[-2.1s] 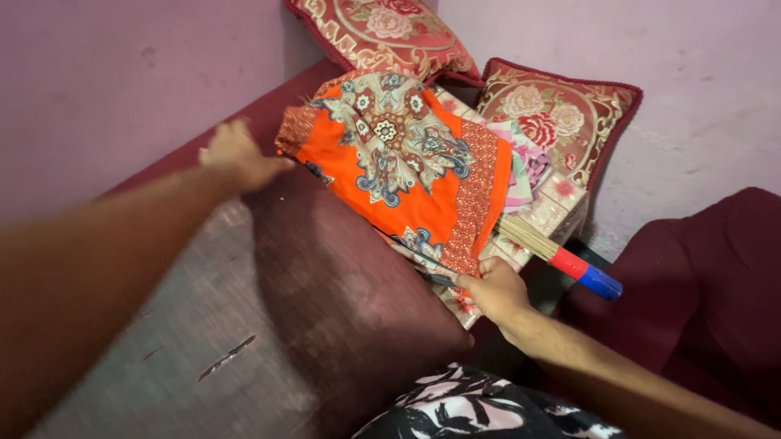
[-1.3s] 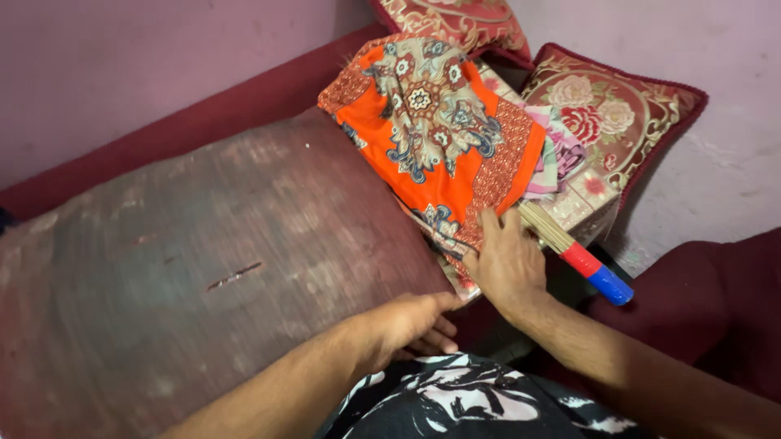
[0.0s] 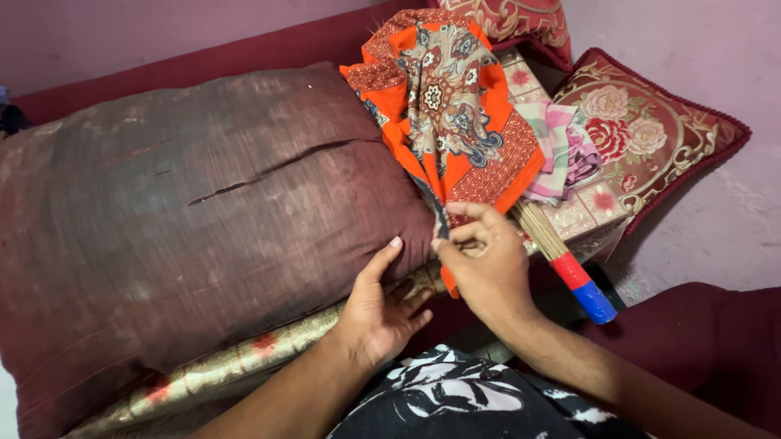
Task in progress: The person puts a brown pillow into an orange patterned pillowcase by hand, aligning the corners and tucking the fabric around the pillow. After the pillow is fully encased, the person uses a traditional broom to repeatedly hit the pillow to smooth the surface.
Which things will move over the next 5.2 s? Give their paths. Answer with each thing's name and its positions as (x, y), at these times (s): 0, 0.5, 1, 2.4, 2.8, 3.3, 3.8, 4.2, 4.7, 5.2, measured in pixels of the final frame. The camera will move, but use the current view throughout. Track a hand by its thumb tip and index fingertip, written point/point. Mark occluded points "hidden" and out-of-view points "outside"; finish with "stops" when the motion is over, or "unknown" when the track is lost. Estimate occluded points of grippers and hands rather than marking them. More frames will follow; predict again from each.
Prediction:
brown pillow: (201, 226) (201, 230) (193, 234) (215, 218) (215, 218) (244, 224) (245, 221) (246, 200) (252, 218) (262, 251)
orange patterned pillowcase: (445, 128) (447, 139) (444, 140) (461, 152) (469, 151) (465, 165) (466, 162) (467, 160) (459, 155) (455, 155)
left hand: (396, 244)/(412, 263) (406, 272)/(425, 274) (397, 288)/(415, 283) (353, 245)/(363, 285) (330, 138)/(321, 157) (345, 88)/(320, 63) (349, 83)/(320, 85) (349, 73)/(344, 73) (371, 94)/(367, 83) (372, 86)/(347, 67)
right hand: (439, 244)/(451, 212) (424, 265)/(427, 274) (411, 264)/(430, 276) (420, 185)/(448, 157) (426, 167)/(415, 150) (392, 112)/(392, 87) (399, 87)/(386, 67) (395, 62)/(404, 65) (364, 40)/(358, 41) (357, 41)/(355, 41)

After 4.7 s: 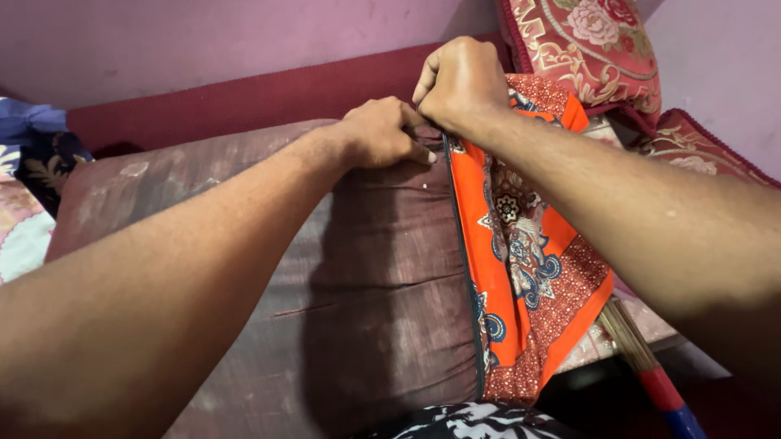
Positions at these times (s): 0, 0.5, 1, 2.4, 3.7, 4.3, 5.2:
brown pillow: (281, 299) (288, 340) (270, 309) (188, 305) (194, 347) (221, 391) (243, 329)
orange patterned pillowcase: (525, 244) (527, 259) (522, 257) (482, 213) (467, 321) (491, 330) (488, 315)
left hand: (432, 163)/(427, 144) (435, 156)/(407, 127) (409, 151)/(419, 126) (379, 372)/(395, 393) outside (334, 231)/(325, 244) (352, 183)/(326, 166)
right hand: (430, 93)/(423, 94) (427, 107)/(425, 108) (411, 253)/(430, 206) (451, 351)/(476, 356) outside (420, 242)/(436, 223) (402, 213)/(409, 209)

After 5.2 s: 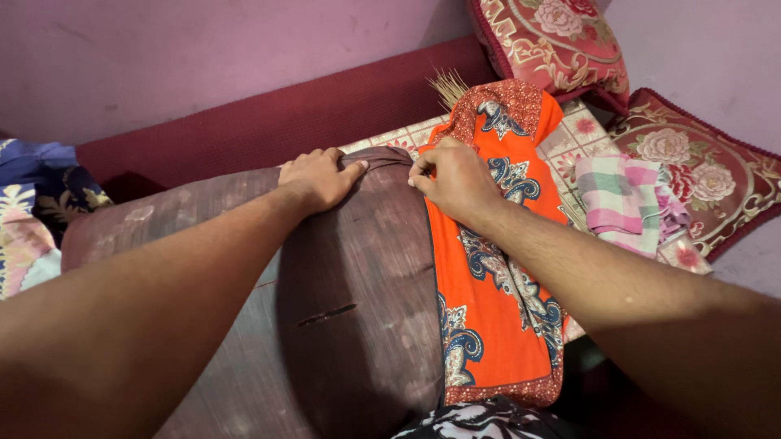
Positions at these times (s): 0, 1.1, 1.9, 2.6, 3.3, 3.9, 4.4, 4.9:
brown pillow: (275, 311) (259, 267) (243, 274) (243, 274) (243, 274) (243, 274) (272, 316) (269, 320)
orange patterned pillowcase: (500, 262) (512, 273) (510, 286) (510, 286) (510, 286) (510, 286) (510, 286) (505, 262)
left hand: (364, 162)/(336, 154) (411, 184)/(408, 176) (476, 205)/(485, 202) (560, 242)/(563, 244) (626, 262)/(630, 268) (508, 206)/(507, 212) (356, 163)/(336, 153) (369, 174)/(332, 166)
right hand: (413, 181)/(419, 178) (429, 180)/(419, 185) (498, 212)/(495, 194) (577, 242)/(568, 237) outside (583, 262)/(584, 252) (454, 195)/(462, 178) (422, 182)/(427, 167)

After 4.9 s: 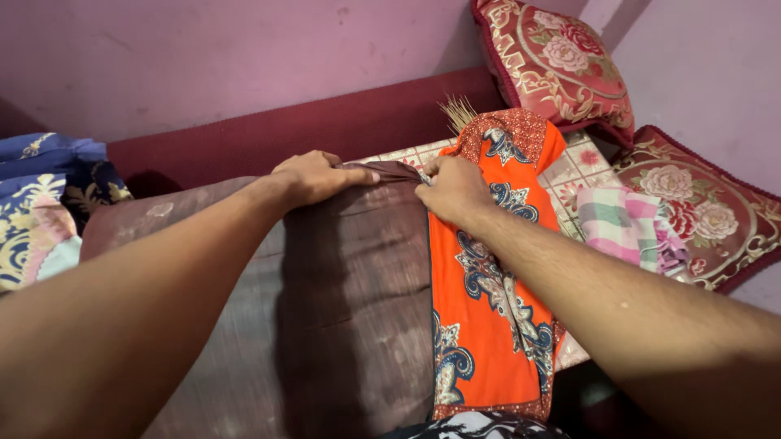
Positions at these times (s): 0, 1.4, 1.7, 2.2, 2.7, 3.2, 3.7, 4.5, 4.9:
brown pillow: (269, 311) (270, 325) (271, 317) (263, 313) (248, 89) (270, 278) (267, 286) (229, 273) (229, 273)
orange patterned pillowcase: (494, 268) (498, 275) (496, 296) (489, 339) (459, 175) (451, 204) (444, 224) (504, 280) (502, 280)
left hand: (370, 179)/(337, 170) (385, 241)/(358, 194) (338, 251)/(312, 188) (214, 257)/(193, 179) (124, 197)/(37, 139) (232, 400)/(240, 382) (324, 407)/(297, 404) (454, 315)/(417, 300) (429, 373)/(408, 371)
right hand: (421, 189)/(426, 176) (457, 178)/(449, 179) (456, 249)/(446, 215) (464, 255)/(448, 220) (470, 139)/(486, 99) (460, 374)/(463, 354) (433, 232)/(442, 204) (563, 343)/(606, 335) (458, 381)/(485, 345)

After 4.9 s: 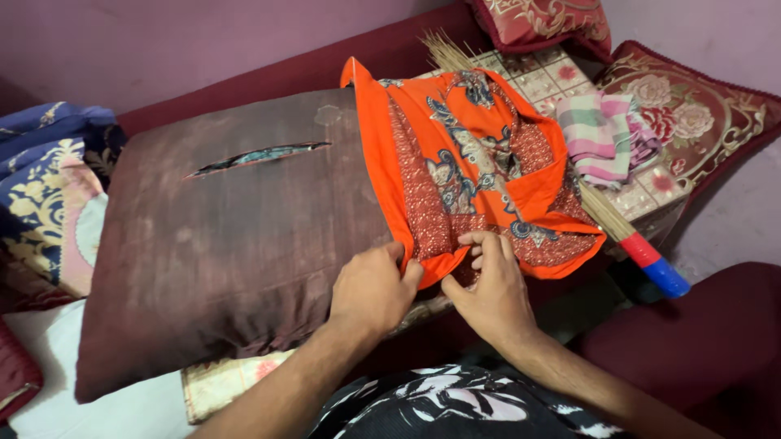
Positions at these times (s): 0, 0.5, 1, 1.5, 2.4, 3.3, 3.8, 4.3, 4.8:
brown pillow: (250, 226) (250, 226) (250, 226) (250, 226) (247, 246) (240, 245) (225, 250) (213, 257) (206, 265)
orange patterned pillowcase: (470, 171) (413, 208) (400, 229) (401, 228) (429, 204) (438, 204) (409, 218) (381, 235) (375, 222)
left hand: (418, 263)/(400, 270) (336, 308)/(323, 306) (289, 324)/(310, 315) (334, 278)/(344, 297) (315, 318)/(334, 347) (377, 294)/(381, 316) (376, 276)/(387, 290) (372, 281)/(379, 293) (319, 325)/(340, 347)
right hand: (446, 274)/(466, 239) (394, 308)/(440, 275) (377, 336)/(407, 309) (387, 322)/(398, 309) (464, 286)/(471, 267) (413, 286)/(452, 298) (383, 315)/(401, 320) (336, 335)/(346, 328) (389, 256)/(399, 245)

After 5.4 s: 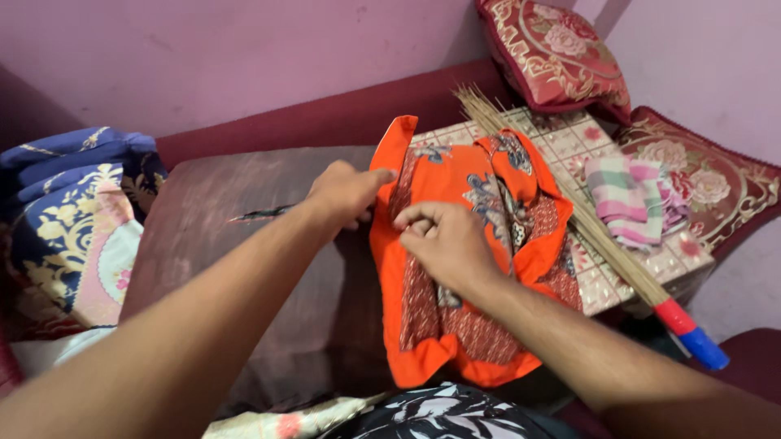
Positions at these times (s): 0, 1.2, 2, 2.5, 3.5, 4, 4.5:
brown pillow: (275, 305) (294, 295) (247, 302) (220, 298) (242, 294) (248, 300) (258, 304)
orange patterned pillowcase: (476, 232) (490, 236) (464, 258) (445, 236) (436, 223) (426, 204) (428, 200)
left hand: (393, 175)/(372, 199) (411, 198)/(371, 163) (363, 196)/(350, 176) (341, 296)/(318, 249) (324, 355)/(305, 340) (357, 343)/(341, 326) (361, 384)/(356, 333)
right hand: (406, 239)/(401, 229) (390, 144)/(425, 141) (350, 134)/(347, 158) (368, 314)/(420, 278) (468, 311)/(457, 280) (455, 312)/(485, 305) (468, 312)/(487, 308)

